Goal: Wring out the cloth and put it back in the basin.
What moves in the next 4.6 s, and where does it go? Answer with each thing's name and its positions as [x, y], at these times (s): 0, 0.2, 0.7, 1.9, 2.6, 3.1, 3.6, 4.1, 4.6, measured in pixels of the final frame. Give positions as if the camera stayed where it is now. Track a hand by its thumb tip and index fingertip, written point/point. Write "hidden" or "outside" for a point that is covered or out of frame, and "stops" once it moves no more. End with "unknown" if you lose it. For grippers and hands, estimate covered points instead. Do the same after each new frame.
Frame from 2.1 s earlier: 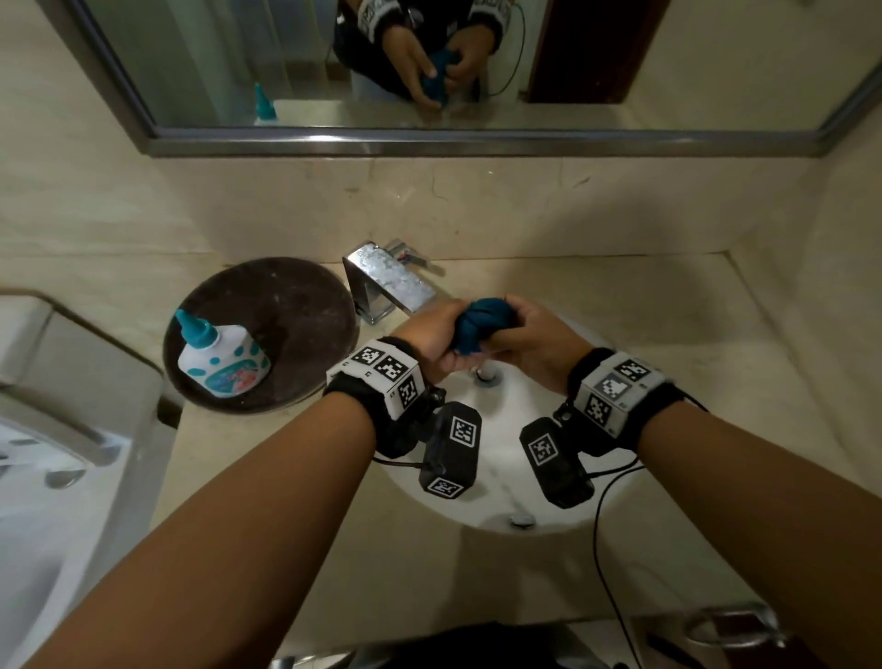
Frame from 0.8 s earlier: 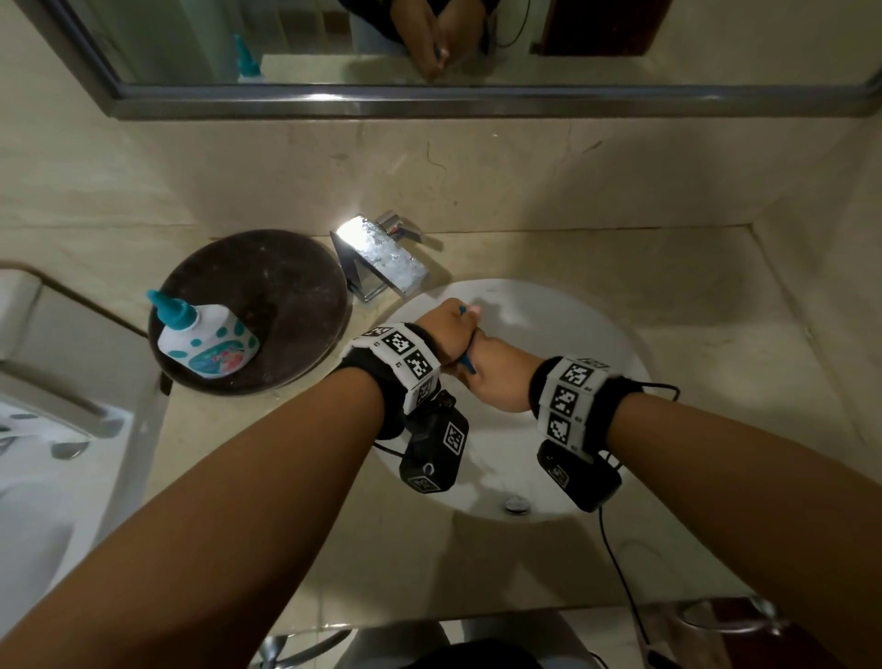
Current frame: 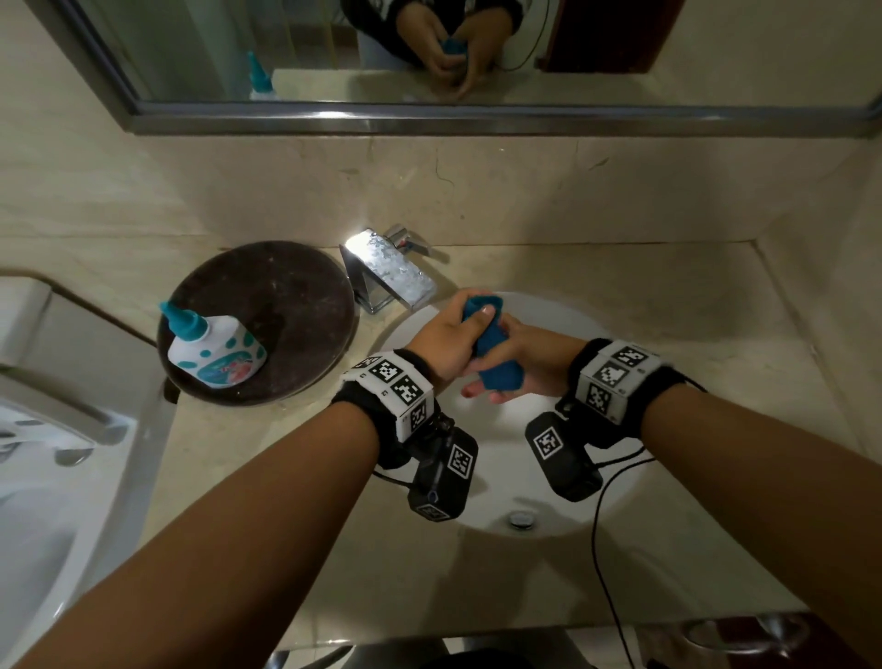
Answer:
blue cloth: [492, 345] [477, 327] [467, 361] [486, 296] [502, 285] [488, 278] [486, 265] [500, 268] [511, 254]
left hand: [486, 308]/[495, 300] [484, 288]/[492, 294] [478, 290]/[475, 331] [466, 293]/[456, 274] [532, 267]/[501, 278] [479, 253]/[473, 253] [488, 233]/[478, 215] [464, 235]/[468, 234] [452, 234]/[447, 234]
right hand: [471, 369]/[465, 327] [465, 368]/[461, 325] [458, 367]/[468, 337] [523, 267]/[506, 264] [510, 230]/[520, 217] [518, 231]/[504, 218] [496, 236]/[483, 219] [539, 227]/[525, 226] [570, 201]/[553, 208]

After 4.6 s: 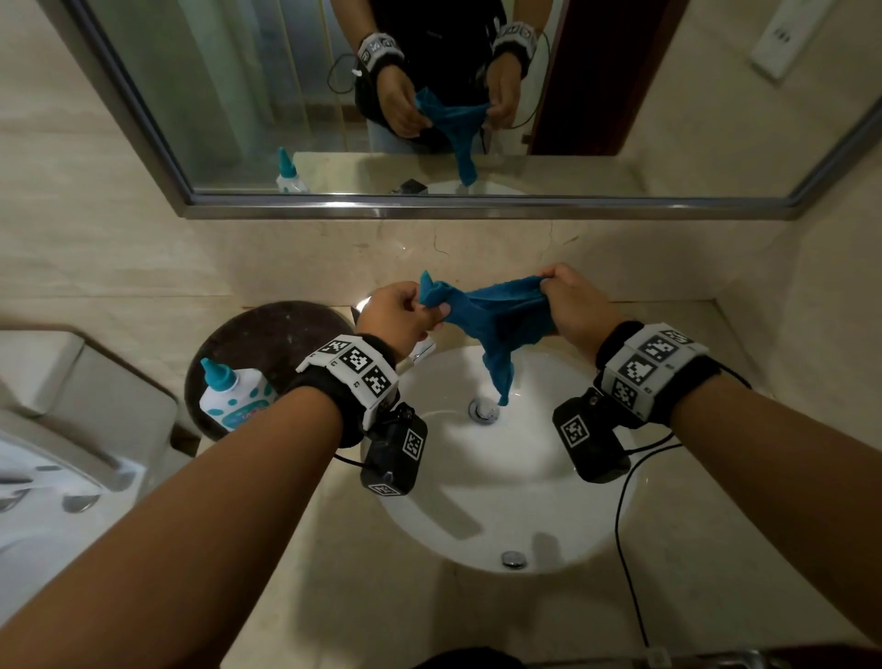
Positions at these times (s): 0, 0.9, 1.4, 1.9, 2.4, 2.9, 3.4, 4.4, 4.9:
blue cloth: [495, 320] [499, 316] [490, 326] [497, 327] [484, 310] [480, 304] [485, 290] [490, 315] [484, 333]
left hand: [446, 304]/[443, 304] [412, 299]/[417, 296] [416, 287]/[404, 287] [426, 304]/[408, 274] [394, 277]/[385, 258] [395, 283]/[391, 255] [388, 267]/[398, 269] [450, 283]/[454, 286] [470, 293]/[482, 300]
right hand: [541, 278]/[528, 283] [564, 287]/[554, 285] [551, 283]/[548, 285] [562, 271]/[566, 270] [580, 250]/[578, 255] [560, 284]/[554, 251] [573, 258]/[567, 260] [508, 282]/[512, 276] [485, 295]/[477, 287]

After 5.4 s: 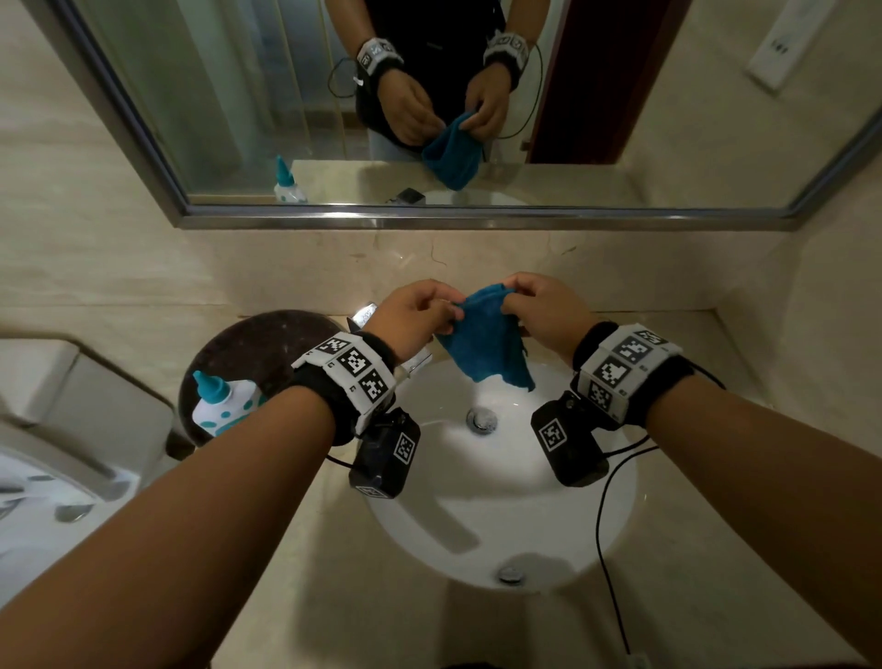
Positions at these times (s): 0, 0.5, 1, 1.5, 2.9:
blue cloth: [488, 337] [469, 328] [383, 327] [292, 309] [286, 362]
left hand: [449, 308]/[466, 301] [430, 327]/[426, 300] [332, 313]/[336, 310] [252, 296]/[248, 289] [256, 352]/[261, 351]
right hand: [501, 305]/[491, 302] [482, 291]/[474, 291] [407, 293]/[420, 292] [323, 282]/[323, 279] [309, 365]/[311, 367]

